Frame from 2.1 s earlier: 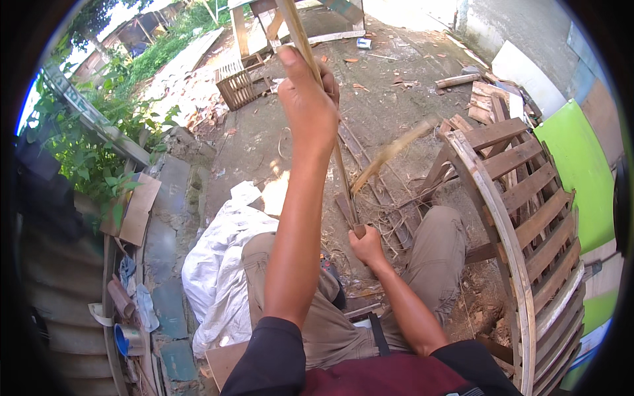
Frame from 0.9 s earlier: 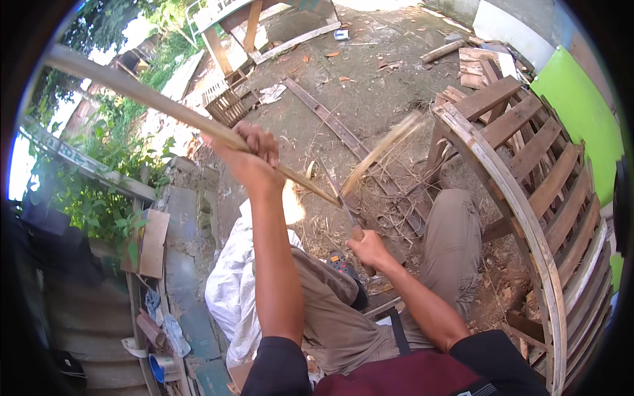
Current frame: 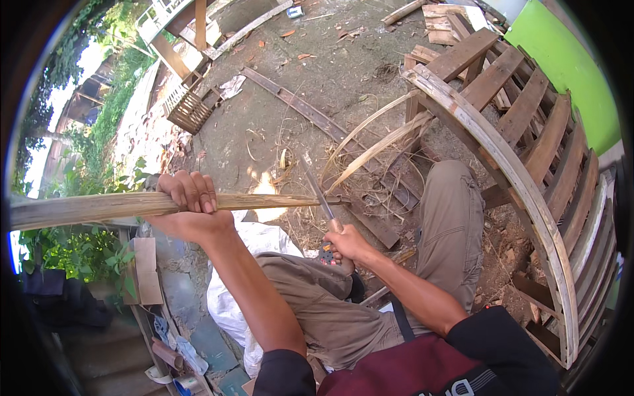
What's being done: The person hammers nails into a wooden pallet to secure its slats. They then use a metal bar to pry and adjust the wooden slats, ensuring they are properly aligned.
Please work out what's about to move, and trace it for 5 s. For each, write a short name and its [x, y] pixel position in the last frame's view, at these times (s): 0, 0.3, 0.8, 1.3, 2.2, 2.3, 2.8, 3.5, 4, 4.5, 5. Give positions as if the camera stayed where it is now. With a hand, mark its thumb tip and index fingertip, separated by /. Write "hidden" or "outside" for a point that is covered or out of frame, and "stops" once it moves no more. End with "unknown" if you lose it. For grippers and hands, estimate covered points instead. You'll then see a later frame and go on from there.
long bamboo strip: [168, 204] [174, 197] [173, 189] [170, 196] [187, 184] [184, 186] [181, 186] [175, 188] [174, 188] [171, 184] [176, 185]
machete with wooden handle: [321, 197] [345, 205] [344, 198] [344, 201] [328, 202] [323, 204] [344, 201] [349, 203] [349, 203] [352, 209] [356, 209]
left hand: [131, 200]/[176, 206] [133, 193]/[179, 199] [133, 183]/[178, 192] [135, 193]/[179, 196] [138, 175]/[189, 185] [135, 178]/[183, 187] [140, 177]/[181, 189] [138, 177]/[175, 188] [135, 177]/[174, 185] [130, 175]/[171, 180] [137, 175]/[178, 184]
right hand: [323, 238]/[328, 243] [350, 232]/[355, 235] [353, 231]/[361, 233] [355, 234]/[361, 237] [334, 232]/[339, 233] [328, 234]/[336, 237] [352, 237]/[357, 244] [355, 242]/[357, 247] [360, 240]/[366, 246] [366, 246]/[372, 246] [363, 247]/[369, 251]

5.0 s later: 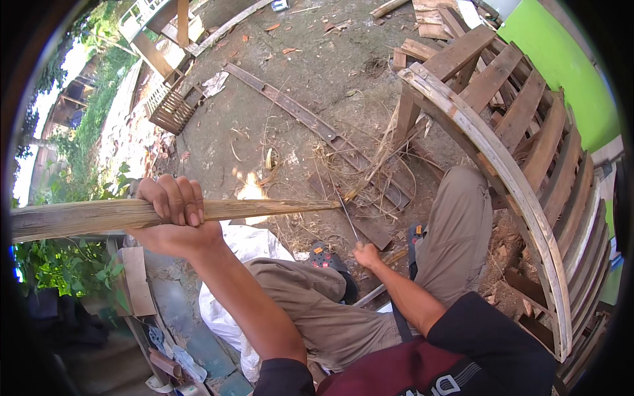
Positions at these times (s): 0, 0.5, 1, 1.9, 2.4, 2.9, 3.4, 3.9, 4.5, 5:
long bamboo strip: [158, 212] [150, 187] [87, 189] [85, 220] [88, 215] [91, 232] [101, 249] [114, 248] [145, 248] [151, 234]
machete with wooden handle: [345, 210] [329, 200] [297, 192] [208, 198] [231, 192] [254, 193] [280, 211] [298, 211] [283, 220] [295, 208]
left hand: [115, 204]/[160, 212] [107, 208]/[159, 178] [57, 213]/[81, 172] [56, 236]/[90, 193] [55, 233]/[98, 193] [56, 256]/[90, 205] [67, 281]/[86, 227] [77, 276]/[107, 231] [106, 274]/[146, 242] [102, 264]/[143, 231]
right hand: [354, 248]/[360, 252] [331, 233]/[342, 227] [321, 242]/[331, 231] [261, 266]/[275, 240] [278, 250]/[293, 229] [299, 242]/[311, 226] [309, 251]/[318, 236] [320, 237]/[332, 228] [309, 244]/[325, 237] [321, 239]/[330, 232]

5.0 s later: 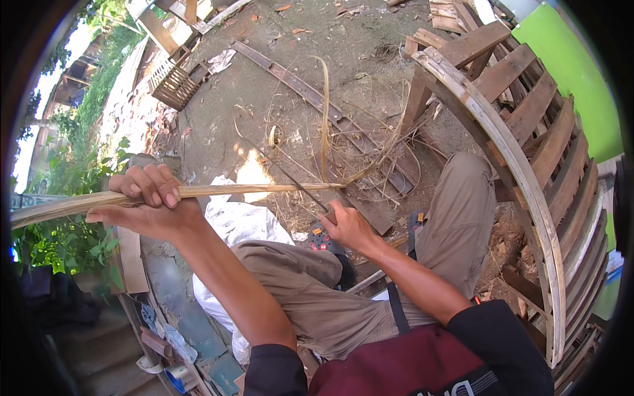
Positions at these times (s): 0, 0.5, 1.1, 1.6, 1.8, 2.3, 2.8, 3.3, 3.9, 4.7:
long bamboo strip: [144, 196] [144, 197] [140, 195] [146, 209] [144, 207] [151, 233] [149, 224] [158, 212] [163, 196] [164, 199]
machete with wooden handle: [297, 184] [318, 186] [347, 184] [223, 190] [232, 177] [256, 186] [299, 177] [278, 184] [321, 192] [320, 179]
left hand: [88, 227]/[135, 192] [88, 222]/[134, 190] [90, 221]/[133, 195] [89, 256]/[146, 213] [92, 252]/[155, 205] [112, 282]/[175, 217] [101, 269]/[156, 216] [98, 253]/[156, 204] [83, 226]/[147, 186] [89, 245]/[138, 204]
right hand: [322, 218]/[332, 212] [339, 214]/[348, 209] [357, 217]/[365, 214] [272, 249]/[285, 234] [280, 247]/[292, 227] [299, 239]/[310, 224] [328, 222]/[336, 214] [327, 224]/[335, 219] [343, 220]/[349, 213] [338, 206]/[344, 199]

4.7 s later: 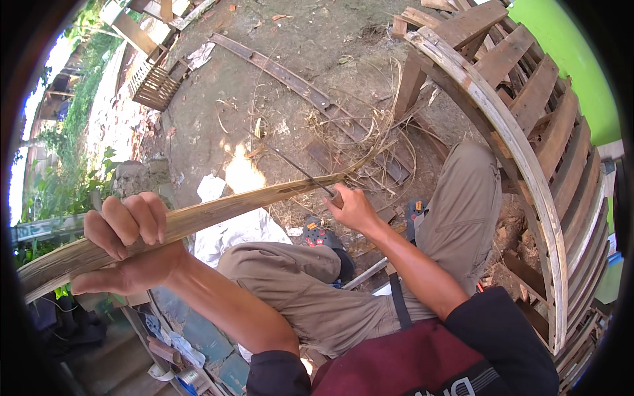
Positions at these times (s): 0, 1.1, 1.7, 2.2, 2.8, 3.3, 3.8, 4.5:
long bamboo strip: [139, 239] [134, 229] [131, 223] [136, 220] [133, 238] [139, 270] [139, 281] [139, 264]
machete with wooden handle: [307, 175] [337, 177] [340, 173] [345, 180] [221, 191] [243, 207] [235, 211] [267, 195]
left hand: [79, 300]/[114, 249] [64, 281]/[111, 230] [58, 275]/[113, 222] [62, 269]/[115, 220] [81, 299]/[133, 223] [99, 331]/[140, 253] [109, 341]/[145, 269] [97, 342]/[131, 267]
right hand: [328, 202]/[335, 194] [351, 207]/[357, 201] [358, 208]/[363, 203] [359, 214]/[364, 216] [273, 242]/[286, 230] [297, 263]/[303, 239] [294, 260]/[303, 244] [310, 241]/[316, 229]

